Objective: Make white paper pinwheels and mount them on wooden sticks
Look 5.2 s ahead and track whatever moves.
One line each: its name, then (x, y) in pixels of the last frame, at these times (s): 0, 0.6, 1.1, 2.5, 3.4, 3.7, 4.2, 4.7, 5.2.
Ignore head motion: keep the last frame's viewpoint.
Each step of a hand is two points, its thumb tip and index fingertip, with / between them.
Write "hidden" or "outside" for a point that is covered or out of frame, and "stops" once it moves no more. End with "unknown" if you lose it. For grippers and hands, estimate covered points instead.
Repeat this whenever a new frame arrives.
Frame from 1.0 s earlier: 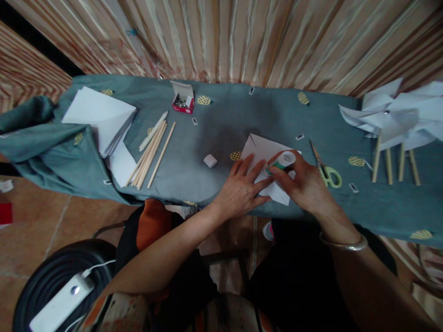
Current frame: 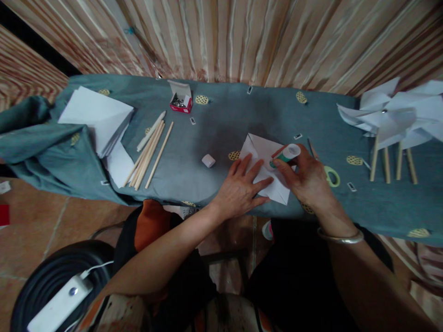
green and white glue stick: (284, 158) (278, 155) (294, 153) (250, 171) (251, 179) (246, 181) (217, 156) stops
small white glue cap: (208, 160) (208, 160) (208, 160) (224, 168) (232, 179) (229, 183) (213, 171) (200, 161) (200, 161)
left hand: (270, 203)/(272, 181) (271, 204)/(272, 180) (270, 203)/(271, 181) (228, 175)/(231, 163) (235, 185)/(239, 174) (239, 187)/(242, 178) (227, 178)/(223, 155) (263, 195)/(263, 190) (264, 198)/(263, 190)
right hand: (273, 161)/(277, 157) (268, 158)/(272, 154) (288, 150)/(286, 154) (255, 178)/(254, 166) (249, 183)/(248, 174) (246, 184)/(244, 175) (286, 183)/(276, 179) (290, 189)/(276, 183) (286, 193)/(276, 182)

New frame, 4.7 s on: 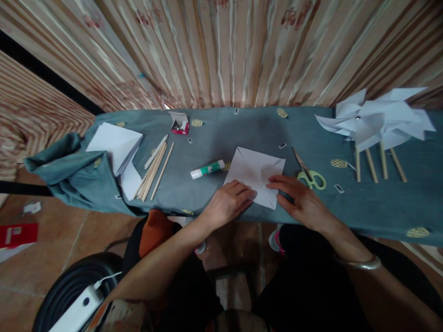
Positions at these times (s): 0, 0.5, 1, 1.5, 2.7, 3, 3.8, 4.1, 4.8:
left hand: (253, 201)/(254, 196) (254, 204)/(254, 196) (251, 198)/(252, 197) (251, 199)/(256, 196) (252, 196)/(255, 195) (252, 197)/(254, 195) (252, 197)/(255, 194) (251, 198)/(253, 196) (259, 221)/(258, 208)
right hand: (277, 195)/(265, 189) (274, 198)/(264, 188) (264, 190)/(263, 190) (260, 185)/(259, 188) (260, 184)/(259, 186) (260, 185)/(253, 178) (261, 189)/(247, 178) (275, 169)/(269, 151) (284, 194)/(284, 184)

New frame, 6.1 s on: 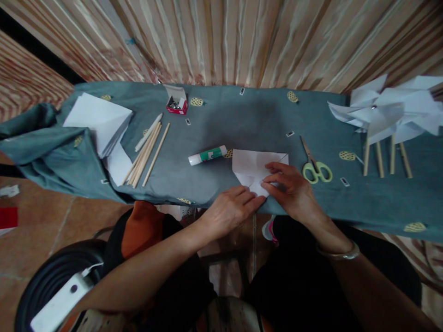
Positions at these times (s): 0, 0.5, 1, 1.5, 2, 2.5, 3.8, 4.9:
white paper square with diagonal cuts: (260, 173) (259, 173) (259, 173) (260, 173) (260, 173) (261, 172) (271, 173) (262, 178)
left hand: (255, 208)/(263, 199) (255, 208)/(260, 202) (255, 208)/(260, 203) (255, 208)/(259, 203) (258, 208)/(260, 204) (257, 204)/(265, 198) (243, 182)/(252, 170) (241, 204)/(246, 201)
right hand: (264, 183)/(262, 186) (262, 181)/(264, 185) (264, 182)/(265, 186) (264, 183)/(257, 181) (270, 192)/(252, 183) (272, 184)/(256, 180) (295, 170)/(293, 163) (286, 204)/(277, 195)

